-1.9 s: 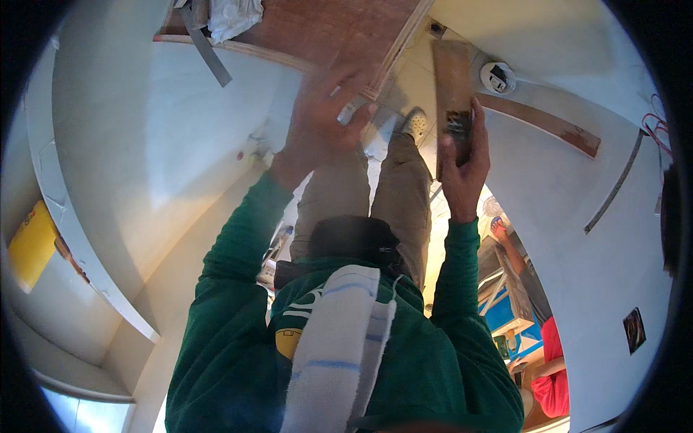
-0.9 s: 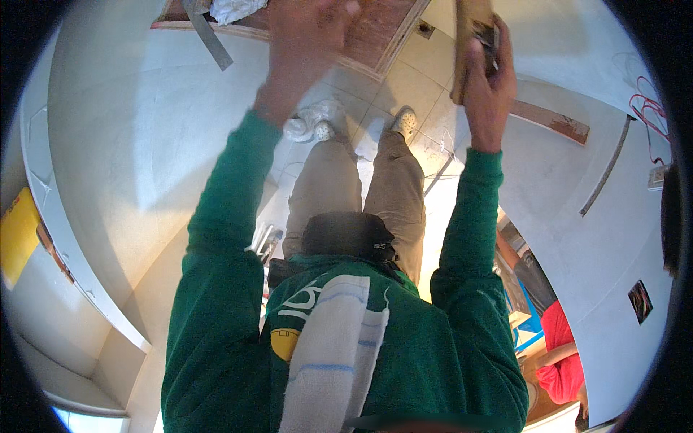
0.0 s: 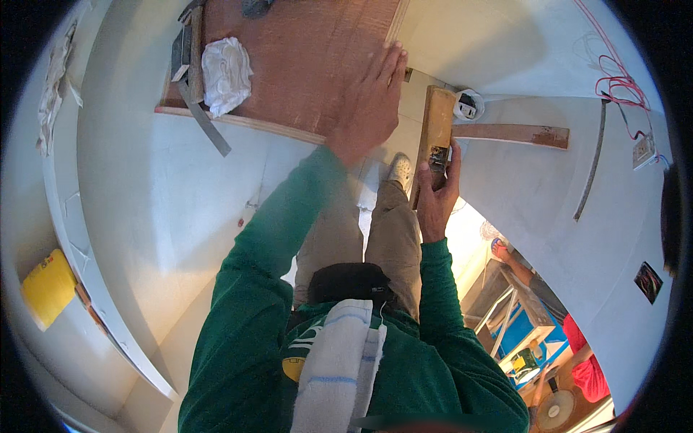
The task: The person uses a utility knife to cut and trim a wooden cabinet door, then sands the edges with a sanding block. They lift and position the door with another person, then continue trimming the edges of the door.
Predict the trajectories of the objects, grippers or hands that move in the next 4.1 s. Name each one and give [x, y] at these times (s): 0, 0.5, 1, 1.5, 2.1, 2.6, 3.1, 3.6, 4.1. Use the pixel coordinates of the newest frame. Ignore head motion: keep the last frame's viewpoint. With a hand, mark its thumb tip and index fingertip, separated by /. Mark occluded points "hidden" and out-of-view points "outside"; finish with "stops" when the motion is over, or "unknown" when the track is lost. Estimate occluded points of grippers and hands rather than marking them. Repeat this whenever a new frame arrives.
wooden hand plane: [435, 149] [370, 138] [402, 28] [375, 150] outside outside outside [397, 59] [438, 148]
left hand: [400, 91]/[404, 53] [360, 103]/[368, 86] [395, 1]/outside [357, 109]/[372, 87] outside outside outside outside outside
right hand: [423, 162]/[453, 139] [363, 158]/[384, 112] [386, 35]/[413, 6] [367, 153]/[389, 107] outside [425, 4]/outside outside [430, 38]/[422, 32] [433, 140]/[446, 131]

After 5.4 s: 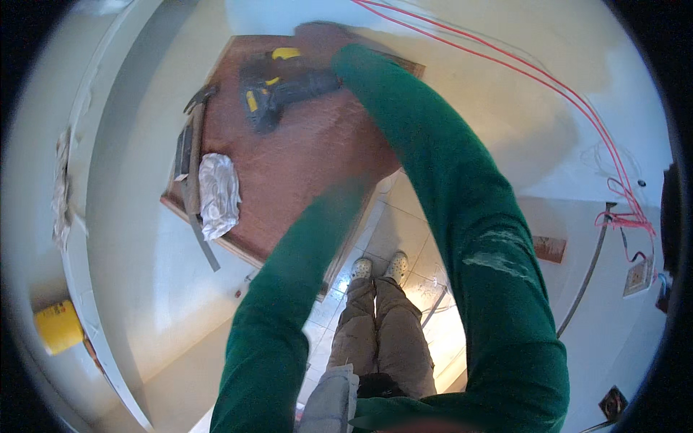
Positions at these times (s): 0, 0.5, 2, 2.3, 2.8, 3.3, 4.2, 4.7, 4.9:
yellow utility knife: [286, 53] [466, 92] [455, 100] [455, 98] [447, 91] [453, 92] [449, 86] [450, 81] [460, 88]
left hand: [410, 136]/[412, 126] [424, 164]/[434, 153] [390, 118]/[384, 108] stops
right hand: [293, 55]/[297, 48] [452, 112]/[459, 87] [448, 99]/[456, 89] [450, 101]/[458, 91] [443, 98]/[450, 88] [451, 102]/[458, 93] [448, 95]/[456, 85] [447, 90]/[457, 81] [454, 95]/[464, 86]

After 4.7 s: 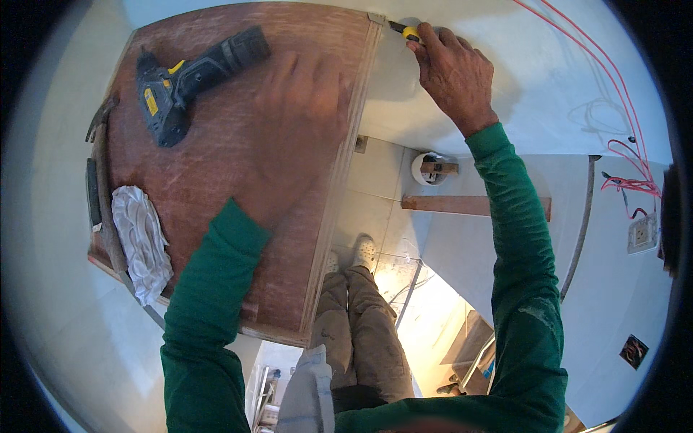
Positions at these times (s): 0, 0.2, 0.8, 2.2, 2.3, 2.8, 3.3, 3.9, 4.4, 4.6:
yellow utility knife: [413, 35] [427, 42] [428, 40] [428, 277] [432, 278] [451, 235] [157, 195] [226, 207] hidden hidden
crumpled white cloth: [142, 244] [142, 244] [142, 244] [142, 244] [142, 244] [142, 244] [146, 246] [156, 175] hidden hidden
bunch of hammer, metal square and sanding block: [100, 193] [100, 193] [100, 193] [100, 193] [100, 193] [101, 185] [124, 151] [140, 162] [146, 296] [186, 423]
left hand: [343, 82]/[335, 73] [344, 81]/[334, 74] [346, 80]/[336, 72] [387, 21]/[380, 21] [409, 39]/[401, 38] [130, 198]/[101, 191] [137, 171]/[116, 170] [147, 182]/[132, 171] [155, 344]/[127, 326] outside
right hand: [411, 45]/[422, 34] [421, 51]/[432, 39] [424, 51]/[435, 40] [426, 280]/[420, 285] [429, 282]/[423, 287] [440, 242]/[443, 242] [150, 234]/[138, 176] [157, 185]/[169, 129] unknown

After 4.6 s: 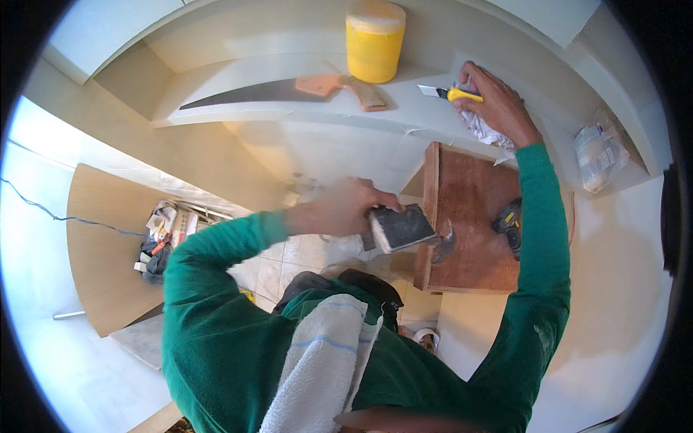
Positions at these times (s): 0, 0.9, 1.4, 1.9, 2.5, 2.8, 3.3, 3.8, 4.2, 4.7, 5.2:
bunch of hammer, metal square and sanding block: [403, 228] [243, 54] [239, 66] [256, 64] stops
black and yellow cordless drill: [510, 225] [510, 225] [508, 223] [507, 223] [522, 192] [530, 172] [542, 132] stops
left hand: [369, 222]/[394, 212] [222, 71]/[235, 48] [205, 80]/[227, 51] [221, 92]/[230, 69] [405, 221]/[408, 219] [435, 223]/[427, 216] [423, 222]/[418, 209] [422, 211]/[414, 199] [429, 209]/[421, 199] [404, 229]/[402, 226] [329, 210]/[330, 209]
right hand: [455, 104]/[466, 82] [459, 214]/[466, 202] [503, 244]/[525, 235] [497, 233]/[511, 230] [552, 160]/[564, 167] [533, 125]/[550, 135] [460, 288]/[470, 291] [335, 346]/[335, 345] [313, 346]/[313, 344] [273, 367]/[265, 376] [270, 417]/[258, 419]

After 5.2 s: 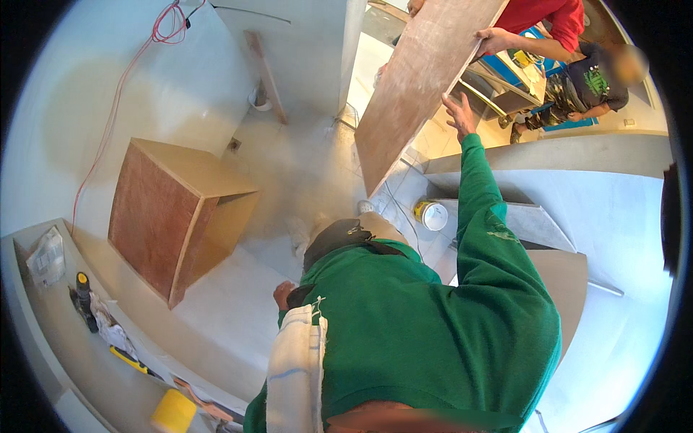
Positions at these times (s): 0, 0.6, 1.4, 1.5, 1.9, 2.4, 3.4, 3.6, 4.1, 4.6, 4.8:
large plywood panel: [422, 76] [405, 83] [394, 119] [387, 134] [367, 188] [347, 219] [284, 242] [279, 247] [275, 241] [287, 234] [279, 239]
left hand: [289, 277]/[289, 276] [374, 211]/[351, 186] [346, 236]/[338, 216] [344, 240]/[336, 222] [354, 281]/[365, 269] [348, 305]/[335, 295] [319, 344]/[295, 338] [312, 342]/[288, 334] [310, 330]/[290, 324] [309, 337]/[288, 332] [312, 335]/[290, 330]
right hand: [442, 96]/[461, 95] [427, 90]/[426, 93] [405, 145]/[407, 136] [408, 144]/[407, 141] [428, 147]/[424, 147] [432, 179]/[425, 174] [392, 207]/[383, 204] [388, 206]/[378, 205] [378, 202]/[367, 202] stops

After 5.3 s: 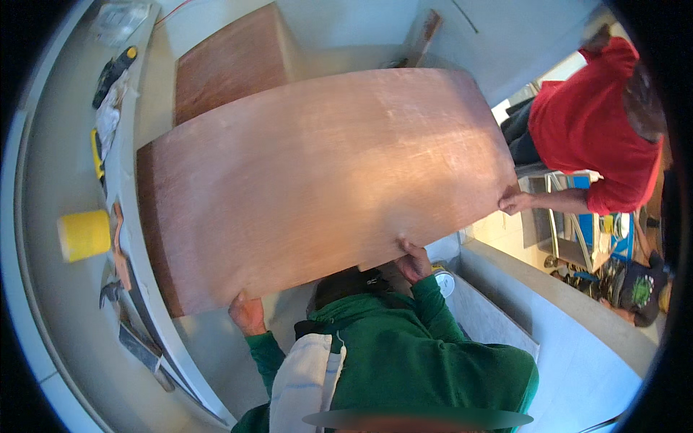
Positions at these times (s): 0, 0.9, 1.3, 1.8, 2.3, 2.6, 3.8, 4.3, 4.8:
large plywood panel: [327, 179] [313, 110] [305, 77] [306, 49] [308, 44] [306, 50] [284, 47] [275, 50] [260, 56]
left hand: [243, 295]/[233, 273] [204, 227]/[197, 208] [193, 191]/[190, 174] [182, 156]/[181, 141] [182, 139]/[184, 127] [192, 138]/[194, 129] [200, 115]/[197, 120] [193, 61]/[185, 55] [196, 62]/[190, 58]
right hand: [407, 242]/[399, 229] [378, 158]/[373, 149] [367, 117]/[361, 109] [347, 89]/[340, 87] [333, 78]/[326, 79] [344, 87]/[340, 88] [362, 82]/[358, 81] [378, 74]/[366, 77] [243, 24]/[236, 16]

